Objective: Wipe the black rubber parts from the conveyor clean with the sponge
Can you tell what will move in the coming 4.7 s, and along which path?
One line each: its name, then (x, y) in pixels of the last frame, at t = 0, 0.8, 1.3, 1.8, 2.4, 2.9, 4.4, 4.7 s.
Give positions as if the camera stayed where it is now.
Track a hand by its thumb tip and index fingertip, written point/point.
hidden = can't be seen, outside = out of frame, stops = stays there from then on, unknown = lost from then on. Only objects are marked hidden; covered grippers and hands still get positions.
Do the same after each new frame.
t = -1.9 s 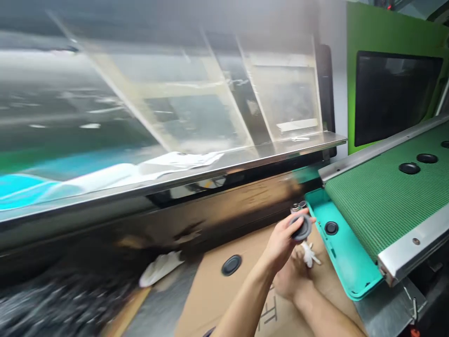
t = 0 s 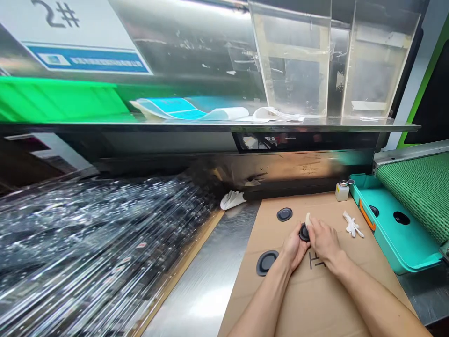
cream half-round sponge: (309, 220) (318, 226) (320, 226) (319, 226) (315, 239) (331, 258) stops
small white cloth glove: (352, 226) (352, 226) (352, 226) (352, 226) (352, 226) hidden hidden (319, 223)
left hand: (303, 221)/(311, 221) (309, 221)/(318, 224) (302, 222)/(312, 222) (301, 222)/(310, 220) (297, 221)/(307, 219) (292, 222)/(302, 219) (309, 222)/(315, 222) (307, 223)/(314, 223)
right hand: (310, 232)/(307, 220) (317, 225)/(316, 216) (315, 228)/(316, 220) (316, 227)/(317, 219) (318, 229)/(315, 223) (341, 217)/(342, 214) (313, 234)/(310, 235) (320, 225)/(318, 228)

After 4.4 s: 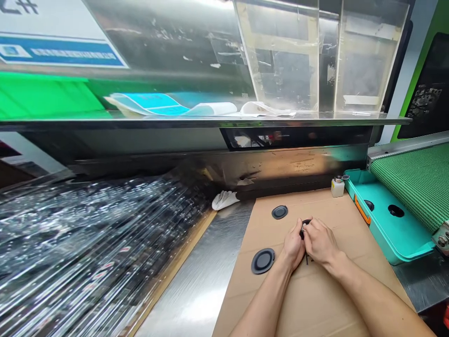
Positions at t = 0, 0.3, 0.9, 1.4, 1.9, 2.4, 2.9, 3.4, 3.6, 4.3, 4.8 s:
black round rubber part: (304, 227) (305, 230) (300, 227) (301, 226) (303, 231) (297, 227) (294, 223) (304, 228) (301, 228) (294, 228) (293, 226)
cream half-round sponge: (319, 249) (319, 249) (319, 249) (319, 249) (319, 249) (319, 249) (306, 250) (309, 215) (316, 216) (314, 223) (310, 224)
small white cloth glove: hidden (312, 218) (296, 234) (299, 230) (311, 219) (295, 239) (343, 228) stops
left hand: (303, 217)/(309, 218) (300, 219)/(308, 218) (298, 219)/(304, 215) (298, 219)/(305, 217) (299, 220)/(307, 219) (292, 220)/(300, 215) (288, 219)/(294, 213) (298, 219)/(304, 215) (302, 221)/(305, 219) (285, 218)/(297, 214) (284, 220)/(297, 216)
right hand: (307, 229)/(304, 231) (314, 220)/(312, 223) (303, 235)/(300, 237) (305, 230)/(302, 232) (311, 220)/(310, 224) (298, 242)/(298, 247) (323, 258)/(313, 245) (311, 220)/(312, 211) (317, 220)/(318, 212) (317, 226)/(316, 217) (313, 228)/(314, 221)

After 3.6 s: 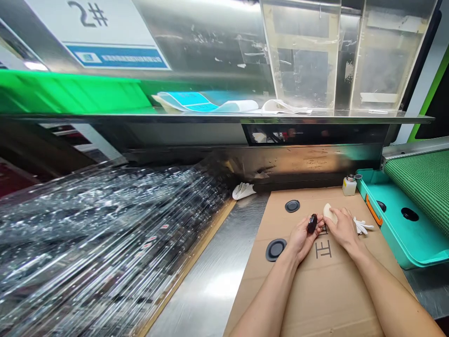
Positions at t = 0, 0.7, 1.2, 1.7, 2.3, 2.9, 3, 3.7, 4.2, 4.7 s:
black round rubber part: (312, 224) (307, 223) (305, 221) (318, 228) (321, 232) (310, 224) (313, 226) (322, 234) stops
cream half-round sponge: (329, 213) (329, 219) (327, 220) (343, 218) stops
small white cloth glove: (363, 227) (363, 227) (363, 227) (340, 205) (341, 171) (299, 173) (283, 195) hidden hidden hidden
left hand: (314, 217)/(317, 215) (298, 212)/(310, 209) (297, 214)/(310, 212) (316, 212)/(321, 216) (312, 212)/(329, 221) (303, 209)/(318, 217) (303, 209)/(319, 219) (319, 219)/(329, 234) (319, 219)/(329, 232) (319, 220)/(329, 226)
right hand: (328, 217)/(329, 209) (327, 223)/(327, 214) (324, 225)/(325, 218) (347, 209)/(345, 211) (355, 176)/(353, 177) (333, 180)/(334, 184) (322, 202)/(323, 203) (326, 225)/(326, 229) stops

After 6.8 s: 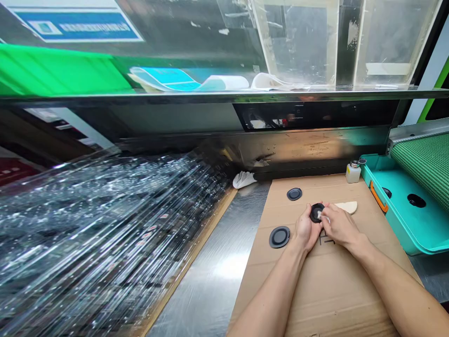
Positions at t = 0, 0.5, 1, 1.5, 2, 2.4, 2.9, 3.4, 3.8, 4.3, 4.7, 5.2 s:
black round rubber part: (316, 213) (321, 215) (326, 219) (328, 223) (320, 216) (319, 214) (317, 214) (311, 210) (318, 212) (319, 213) (317, 209) (316, 208)
cream half-round sponge: (347, 207) (347, 207) (347, 207) (347, 207) (347, 207) (347, 207) (347, 207) (347, 207) (347, 207) (347, 207) (347, 207) (312, 213)
small white cloth glove: (320, 214) (329, 202) (328, 207) (330, 212) (320, 211) (322, 206) (321, 213) (343, 196) (320, 211) (319, 204) (337, 235) (356, 245)
left hand: (310, 204)/(321, 202) (315, 204)/(325, 204) (323, 202)/(333, 211) (328, 205)/(337, 219) (315, 202)/(323, 207) (314, 204)/(324, 202) (311, 204)/(321, 201) (305, 202)/(313, 199) (316, 203)/(323, 201) (320, 203)/(323, 202) (311, 200)/(320, 198) (310, 201)/(317, 197)
right hand: (322, 217)/(320, 217) (330, 204)/(327, 202) (330, 210)/(330, 214) (332, 211)/(334, 220) (325, 212)/(323, 213) (323, 211)/(321, 212) (323, 217)/(320, 217) (343, 199)/(342, 203) (325, 211)/(323, 213) (323, 209)/(321, 210) (325, 220)/(332, 229) (315, 217)/(313, 209)

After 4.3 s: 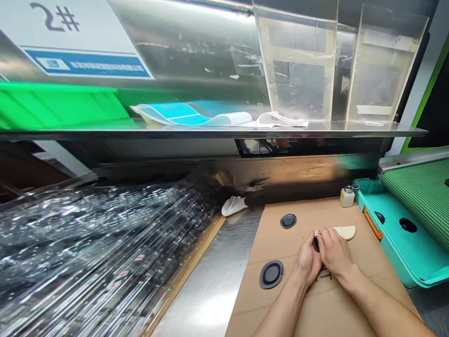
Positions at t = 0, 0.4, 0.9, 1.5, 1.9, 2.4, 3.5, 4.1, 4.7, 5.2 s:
black round rubber part: (316, 243) (314, 238) (313, 237) (314, 241) (321, 236) (324, 245) (289, 222) (284, 219) stops
black round rubber part: (447, 182) (447, 182) (447, 182) (447, 182) (447, 182) (447, 182) (447, 182) (447, 182) (447, 182) (390, 200)
cream half-round sponge: (345, 232) (345, 232) (311, 239) (341, 222) (341, 225) (339, 225) (343, 227) (348, 224) hidden hidden
small white cloth glove: (317, 233) (336, 269) (355, 273) stops
left hand: (317, 231)/(321, 230) (308, 228)/(317, 226) (307, 229)/(314, 225) (307, 231)/(318, 228) (323, 240)/(315, 224) (330, 253)/(313, 226) (290, 216)/(285, 214) (291, 225)/(288, 217) (436, 181)/(427, 169) (396, 198)/(384, 187)
right hand: (321, 238)/(318, 239) (323, 251)/(330, 261) (313, 248)/(310, 239) (338, 227)/(339, 221) (336, 229)/(338, 220) (335, 229)/(337, 221) (334, 230)/(336, 223) (332, 230)/(335, 223) (329, 232)/(328, 220) (337, 230)/(332, 222)

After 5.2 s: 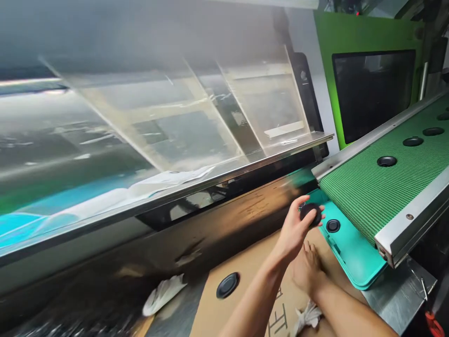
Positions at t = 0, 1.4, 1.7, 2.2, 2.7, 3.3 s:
black round rubber part: (311, 214) (265, 278) (262, 277) (263, 280) (266, 282) (267, 280)
cream half-round sponge: hidden (263, 286) (268, 270) (273, 283) (274, 283) (274, 261)
left hand: (314, 211)/(307, 201) (260, 277)/(270, 265) (261, 277)/(270, 263) (255, 275)/(264, 261) (259, 275)/(267, 267) (258, 276)/(264, 267)
right hand: (291, 262)/(285, 255) (264, 290)/(259, 280) (269, 285)/(264, 272) (271, 285)/(266, 274) (274, 280)/(269, 277) (275, 264)/(276, 259)

